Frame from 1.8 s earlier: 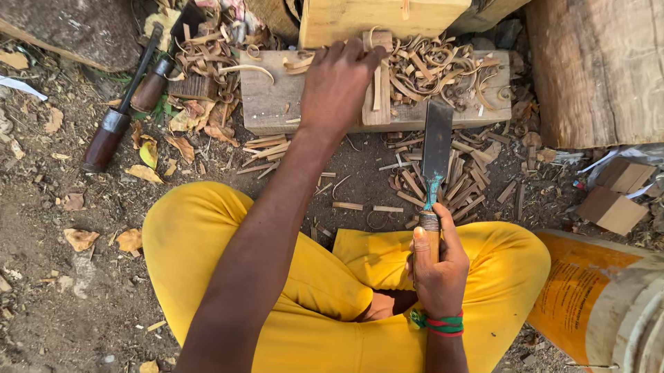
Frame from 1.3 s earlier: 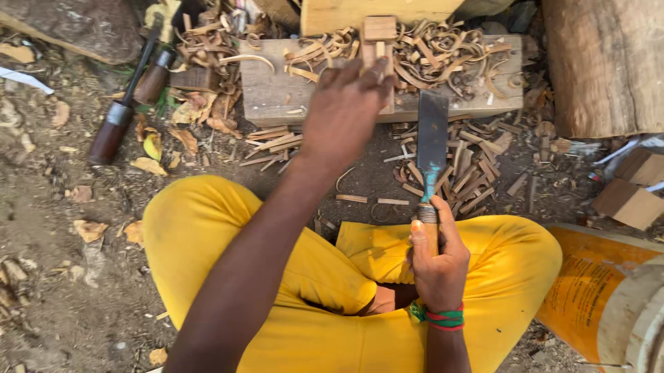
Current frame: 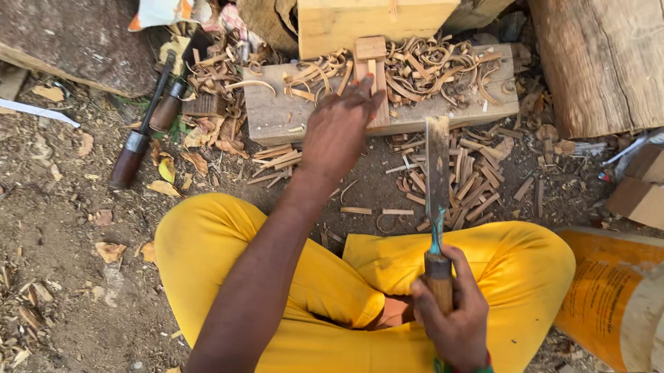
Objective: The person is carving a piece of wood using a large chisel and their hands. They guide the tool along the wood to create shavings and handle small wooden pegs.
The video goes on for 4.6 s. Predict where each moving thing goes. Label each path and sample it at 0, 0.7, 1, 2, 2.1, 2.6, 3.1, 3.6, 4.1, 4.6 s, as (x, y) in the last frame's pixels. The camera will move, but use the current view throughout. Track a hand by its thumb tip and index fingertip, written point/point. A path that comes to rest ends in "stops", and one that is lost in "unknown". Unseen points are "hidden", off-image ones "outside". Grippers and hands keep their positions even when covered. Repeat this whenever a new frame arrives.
wide chisel with blue neck and wooden handle: (437, 223) (431, 211) (412, 193) (387, 197) (386, 196) (383, 197) (383, 195) (381, 194) (381, 189) (379, 142)
left hand: (350, 115)/(385, 93) (364, 119)/(374, 103) (358, 116)/(375, 102) (351, 121)/(373, 96) (353, 121)/(372, 94) (352, 121)/(373, 96) (357, 123)/(374, 94) (356, 120)/(373, 91) (389, 180)/(387, 157) (360, 140)/(381, 110)
right hand: (418, 286)/(439, 250) (414, 258)/(432, 226) (403, 237)/(419, 204) (378, 245)/(392, 212) (377, 243)/(392, 211) (375, 244)/(390, 210) (374, 244)/(390, 211) (371, 240)/(385, 204) (370, 237)/(386, 199) (366, 188)/(382, 156)

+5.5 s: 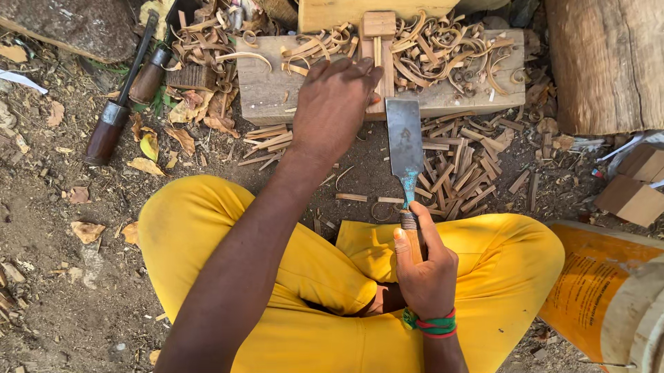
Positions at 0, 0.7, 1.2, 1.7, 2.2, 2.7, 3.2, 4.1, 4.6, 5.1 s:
wide chisel with blue neck and wooden handle: (409, 186) (392, 178) (387, 165) (377, 124) (426, 166) (459, 146) (419, 180) (394, 188) (389, 184) (384, 165)
left hand: (367, 100)/(376, 74) (349, 93)/(377, 66) (386, 126)/(384, 108) (357, 98)/(371, 70) (362, 104)/(383, 88) (351, 106)/(375, 89) (365, 101)/(373, 75) (347, 103)/(376, 70) (347, 100)/(374, 72) (387, 138)/(386, 112)
right hand: (398, 231)/(413, 202) (382, 225)/(395, 190) (376, 211)/(389, 171) (361, 167)/(375, 133) (414, 208)/(433, 174) (443, 186)/(464, 160) (413, 224)/(428, 195) (387, 232)/(404, 201) (381, 235)/(397, 197) (371, 217)/(388, 173)

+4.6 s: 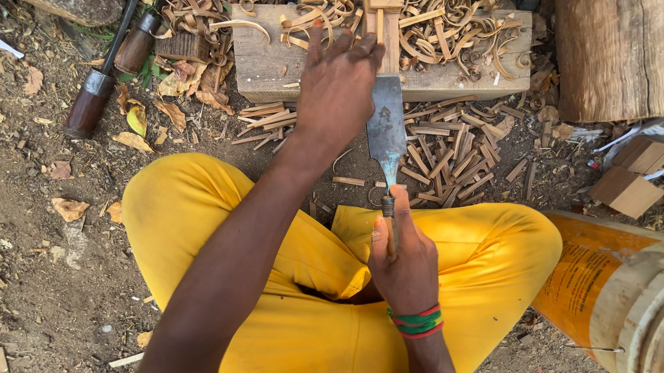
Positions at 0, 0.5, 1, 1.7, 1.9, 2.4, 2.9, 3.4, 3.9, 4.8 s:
wide chisel with blue neck and wooden handle: (389, 171) (384, 151) (380, 113) (433, 156) (430, 152) (426, 157) (415, 171) (400, 171) (395, 169) (401, 129)
left hand: (346, 81)/(376, 51) (388, 122)/(387, 95) (390, 121)/(391, 75) (358, 67)/(376, 45) (352, 87)/(380, 64) (368, 85)/(379, 71) (352, 78)/(380, 56) (347, 83)/(380, 57) (353, 82)/(379, 56) (405, 144)/(415, 120)
right hand: (379, 223)/(397, 184) (369, 204)/(389, 159) (373, 155)/(382, 124) (415, 198)/(433, 168) (415, 197)/(434, 168) (413, 204)/(432, 175) (404, 218)/(420, 188) (391, 218)/(406, 188) (387, 217)/(401, 188) (396, 179)/(402, 150)

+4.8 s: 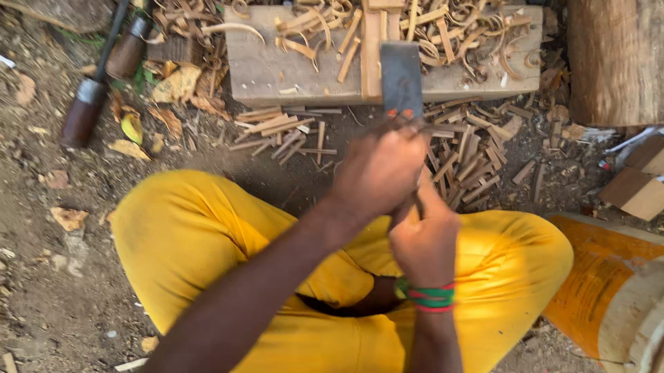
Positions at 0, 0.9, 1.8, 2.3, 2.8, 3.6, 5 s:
wide chisel with blue neck and wooden handle: (408, 140) (411, 164) (404, 189) (400, 182) (392, 165) (422, 152) (434, 154)
thin light wooden peg: (384, 28) (390, 47) (389, 55) (388, 50) (390, 43) stops
left hand: (412, 155)/(423, 131) (358, 64)/(387, 24) (363, 66)/(385, 25) (363, 60)/(385, 19) (388, 137)/(389, 104) (340, 69)/(362, 37) (371, 67)/(388, 48)
right hand: (402, 193)/(409, 163) (402, 211)/(416, 181) (397, 238)/(411, 209) (392, 226)/(402, 193) (383, 212)/(400, 172) (412, 193)/(416, 165) (412, 195)/(425, 165)

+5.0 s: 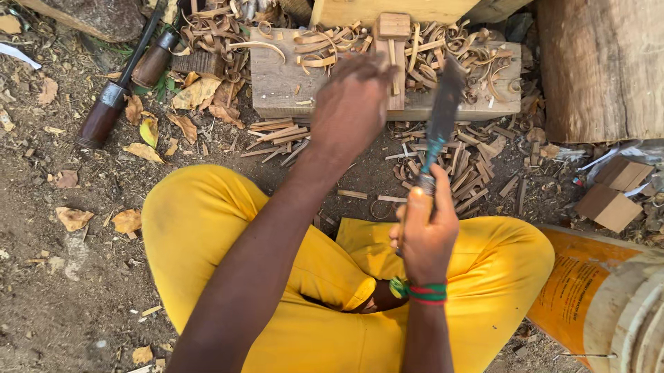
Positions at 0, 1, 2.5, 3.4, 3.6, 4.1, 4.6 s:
wide chisel with blue neck and wooden handle: (433, 155) (420, 184) (435, 175) (431, 193) (430, 195) (432, 199) (426, 208)
thin light wooden peg: (393, 66) (386, 57) (395, 67) (403, 71) (400, 86) (333, 128) hidden
left hand: (376, 82)/(390, 66) (371, 88)/(384, 74) (346, 70)/(360, 49) (402, 83)/(387, 32) (407, 95)/(393, 41) (320, 154)/(341, 118) (289, 158)/(307, 131)
right hand: (414, 192)/(424, 167) (414, 227)/(427, 199) (425, 212)/(427, 184) (424, 225)/(426, 202) (420, 227)/(424, 203) (416, 230)/(426, 202) (419, 242)/(427, 212)

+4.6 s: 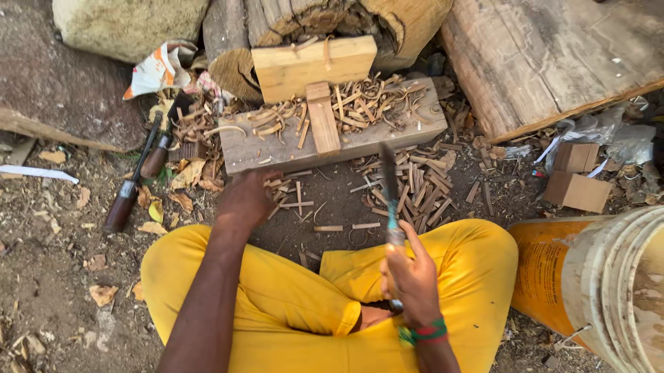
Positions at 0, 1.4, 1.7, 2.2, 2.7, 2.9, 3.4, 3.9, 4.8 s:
wide chisel with blue neck and wooden handle: (393, 220) (481, 217) (450, 216) (430, 212) (424, 209) (423, 209) (422, 209) stops
thin light wooden peg: hidden (348, 151) (331, 136) (319, 111) (329, 108) (324, 116) (334, 133) (337, 119) (328, 112)
left hand: (268, 197)/(282, 174) (342, 140)/(347, 127) (316, 124)/(316, 118) (313, 122)/(308, 112) (324, 118)/(322, 113) (312, 117)/(305, 106) (321, 119)/(321, 117) (337, 132)/(335, 107) (337, 127)/(325, 95)
right hand: (390, 250)/(399, 224) (459, 247)/(472, 224) (437, 243)/(455, 223) (421, 246)/(439, 221) (417, 245)/(433, 219) (417, 245)/(432, 219) (415, 243)/(430, 218) stops

